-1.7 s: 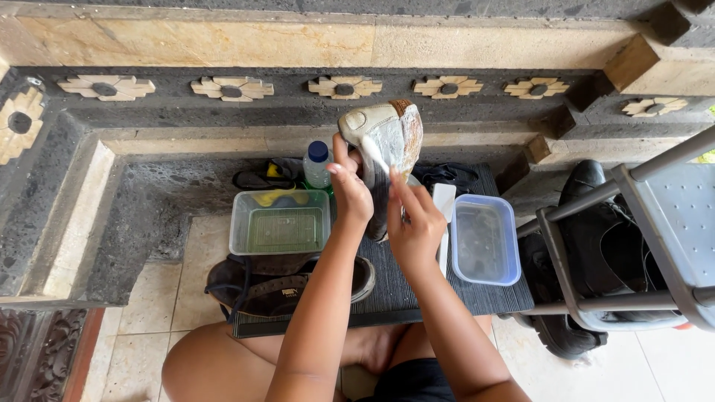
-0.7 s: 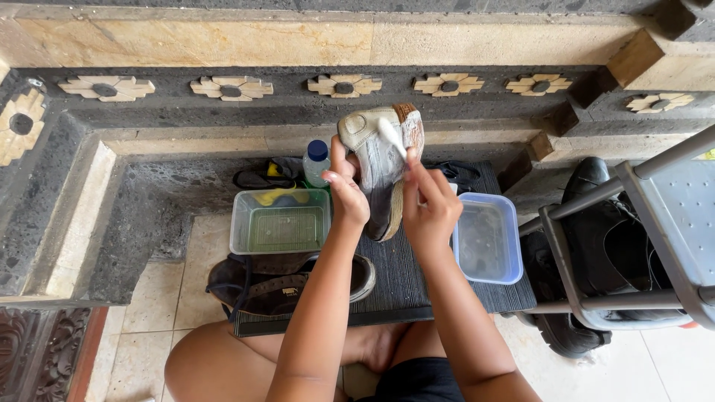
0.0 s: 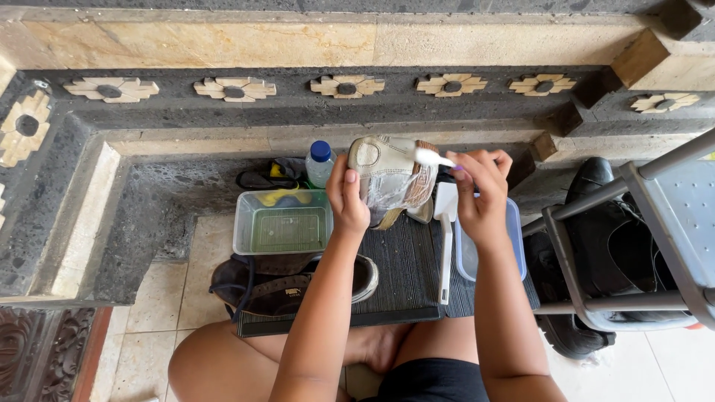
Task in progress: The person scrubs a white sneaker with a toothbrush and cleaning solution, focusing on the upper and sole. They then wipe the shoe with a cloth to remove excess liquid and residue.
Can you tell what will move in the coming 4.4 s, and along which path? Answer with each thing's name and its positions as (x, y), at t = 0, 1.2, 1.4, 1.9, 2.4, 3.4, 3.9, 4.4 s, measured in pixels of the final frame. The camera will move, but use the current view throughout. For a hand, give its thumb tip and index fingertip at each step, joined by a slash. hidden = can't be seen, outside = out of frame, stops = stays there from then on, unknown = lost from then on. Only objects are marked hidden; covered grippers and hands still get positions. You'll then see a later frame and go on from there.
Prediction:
white and gray sneaker with tan sole: (390, 179) (395, 204) (395, 204) (402, 205) (401, 212) (405, 230) (408, 236) (411, 235)
white and purple toothbrush: (452, 166) (463, 201) (471, 193) (457, 192) (462, 171) (443, 171) (434, 173) (425, 163)
left hand: (352, 172)/(364, 174) (360, 177)/(371, 192) (358, 179)/(368, 194) (369, 180)/(379, 196) (366, 184)/(376, 200) (380, 194)/(382, 216) (385, 196)/(381, 219) (389, 193)/(385, 219)
right hand: (456, 168)/(448, 152) (461, 188)/(462, 210) (472, 174)/(475, 199) (437, 184)/(452, 207) (455, 160)/(462, 183) (434, 159)/(447, 176) (419, 172)/(436, 187) (410, 161)/(429, 175)

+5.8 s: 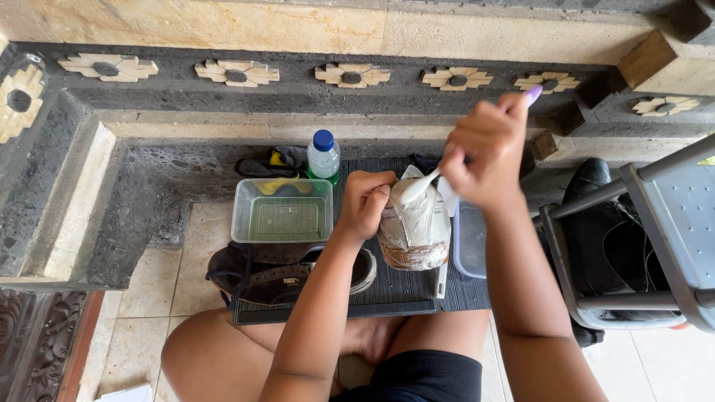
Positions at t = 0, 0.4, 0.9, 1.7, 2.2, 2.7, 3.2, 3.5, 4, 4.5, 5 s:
white and gray sneaker with tan sole: (413, 223) (411, 222) (404, 223) (408, 228) (404, 216) (394, 203) (394, 204) (388, 199) (381, 195) (382, 194) (386, 196)
white and purple toothbrush: (464, 153) (452, 172) (455, 166) (449, 146) (449, 183) (442, 198) (435, 187) (432, 187) (423, 187) (422, 178) (421, 196)
left hand: (391, 185)/(380, 207) (386, 186)/(378, 207) (373, 188)/(366, 208) (387, 188)/(372, 210) (373, 186)/(362, 205) (364, 178)/(360, 190) (364, 182)/(353, 195) (356, 186)/(350, 196) (342, 183)/(340, 196) (351, 185)/(342, 198) (357, 185)/(346, 197)
right hand: (451, 146)/(464, 164) (452, 163)/(457, 190) (454, 156)/(460, 183) (431, 143)/(456, 162) (439, 182)/(442, 188) (440, 181)/(442, 191) (447, 171)/(445, 180) (442, 176)/(439, 183) (433, 171)/(429, 178) (433, 170)/(428, 176) (433, 176)/(428, 187)

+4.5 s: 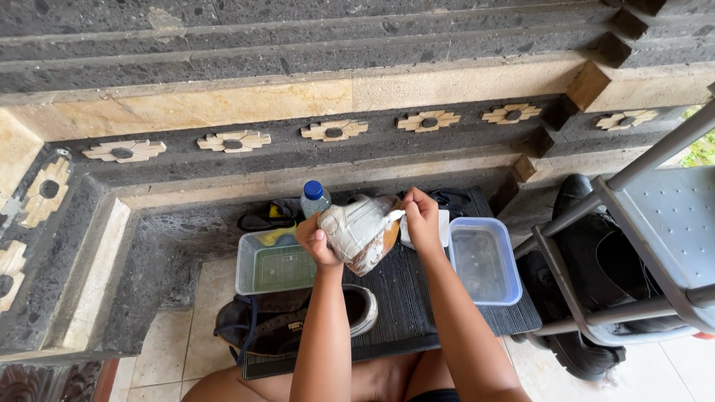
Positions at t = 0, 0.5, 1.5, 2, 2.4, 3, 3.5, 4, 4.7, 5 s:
white and gray sneaker with tan sole: (360, 232) (365, 234) (374, 241) (375, 249) (369, 235) (362, 234) (340, 223) (338, 225) (350, 236) (345, 236)
white and purple toothbrush: (399, 213) (397, 231) (403, 217) (404, 211) (405, 240) (404, 245) (387, 221) (400, 217) (423, 228) (404, 252)
left hand: (329, 228)/(324, 241) (335, 227)/(329, 240) (345, 234)/(349, 237) (348, 235)/(352, 238) (339, 231)/(342, 239) (326, 227)/(321, 244) (302, 228)/(309, 220) (298, 230)/(310, 227) (317, 223)/(307, 241) (313, 227)/(305, 243)
right hand: (408, 205)/(404, 211) (405, 211)/(403, 222) (400, 213)/(400, 222) (400, 204)/(402, 214) (408, 220)/(407, 234) (406, 223)/(407, 240) (394, 229)/(381, 249) (408, 222)/(402, 233) (426, 240)/(421, 230) (399, 253)/(394, 247)

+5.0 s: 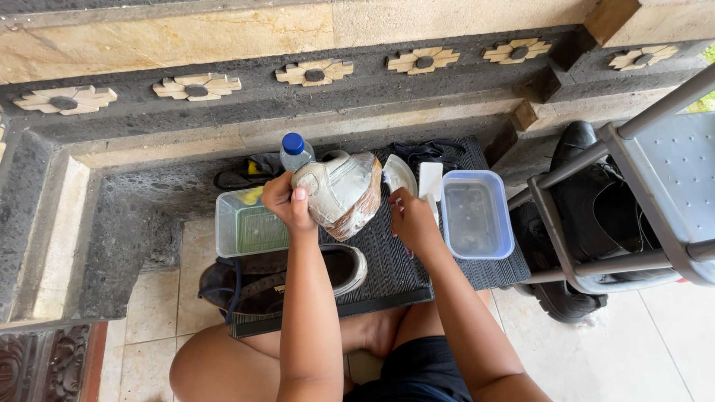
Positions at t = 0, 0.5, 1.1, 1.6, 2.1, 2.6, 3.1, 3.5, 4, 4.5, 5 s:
white and gray sneaker with tan sole: (338, 193) (352, 197) (380, 214) (390, 198) (399, 200) (399, 201) (421, 224) (374, 184) (420, 218) (417, 213) (412, 202)
white and purple toothbrush: (400, 208) (388, 220) (358, 252) stops
gray and yellow cloth: (249, 174) (249, 174) (249, 174) (249, 174) (263, 169) (216, 131) (401, 202) (421, 205) (409, 187) (398, 190) (353, 210)
left hand: (303, 185)/(295, 202) (322, 184)/(319, 192) (367, 177)/(354, 199) (266, 157)/(246, 147) (277, 167)/(263, 164) (185, 141)/(155, 140) (388, 201)/(392, 177) (452, 262)/(431, 255) (403, 198)/(408, 185) (392, 202)/(393, 196) (305, 163)/(327, 153)
right hand: (396, 209)/(390, 203) (382, 213)/(377, 206) (378, 207)/(377, 198) (429, 189)/(424, 201) (465, 206)/(448, 204) (465, 205)/(448, 203) (457, 211)/(442, 209) (454, 213)/(437, 207) (466, 201)/(445, 196) stops

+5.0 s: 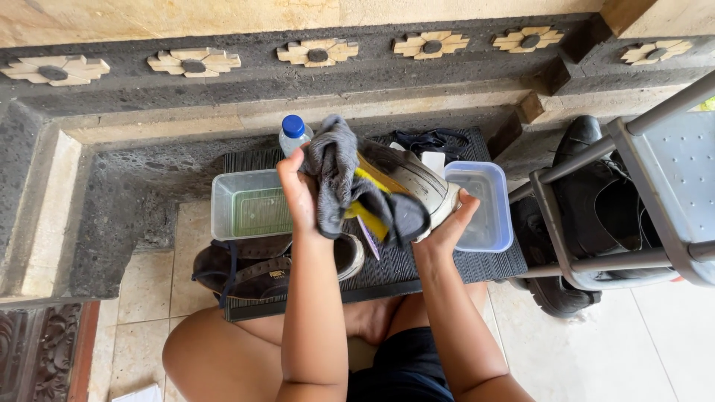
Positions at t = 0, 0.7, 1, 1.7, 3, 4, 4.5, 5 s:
white and gray sneaker with tan sole: (411, 186) (382, 170) (393, 173) (403, 189) (397, 197) (401, 181) (397, 190) (391, 182)
gray and yellow cloth: (353, 185) (410, 191) (435, 218) (389, 151) (363, 144) (371, 168) (355, 127) (346, 121)
left hand: (304, 141)/(327, 132) (418, 195)/(409, 200) (458, 225)/(441, 222) (395, 140)/(375, 144) (387, 149)/(350, 146) (392, 159)/(371, 160) (392, 142)/(348, 101) (387, 123)/(352, 81)
right hand: (466, 184)/(446, 184) (452, 187)/(436, 184) (459, 190)/(443, 187) (457, 188)/(436, 185) (427, 197)/(423, 209) (433, 194)/(430, 206) (420, 213)/(427, 230) (410, 219)/(422, 235)

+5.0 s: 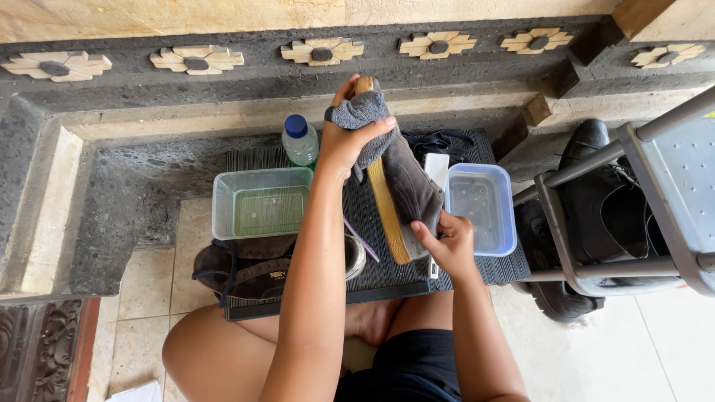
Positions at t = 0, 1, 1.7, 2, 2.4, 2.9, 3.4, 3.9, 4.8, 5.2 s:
white and gray sneaker with tan sole: (400, 184) (379, 183) (381, 191) (389, 189) (378, 179) (395, 166) (396, 186) (383, 175) (387, 175) (388, 179)
gray and yellow cloth: (361, 123) (334, 155) (332, 134) (363, 142) (348, 106) (359, 183) (395, 125) (369, 109) (366, 112) (353, 126)
left hand: (398, 124)/(362, 80) (376, 151)/(344, 98) (386, 147)/(360, 109) (400, 167)/(370, 104) (384, 110)/(369, 90) (378, 176)/(355, 133) (417, 142)/(404, 78) (408, 115)/(387, 116) (369, 101)/(373, 108) (352, 126)/(359, 140)
right hand: (418, 222)/(430, 238) (403, 186)/(415, 159) (369, 220)/(388, 159) (378, 216)/(392, 163) (371, 219)/(386, 164) (385, 208)/(398, 159) (382, 212)/(396, 168) (377, 219)/(393, 166) (378, 217)/(395, 164) (381, 223)/(395, 168)

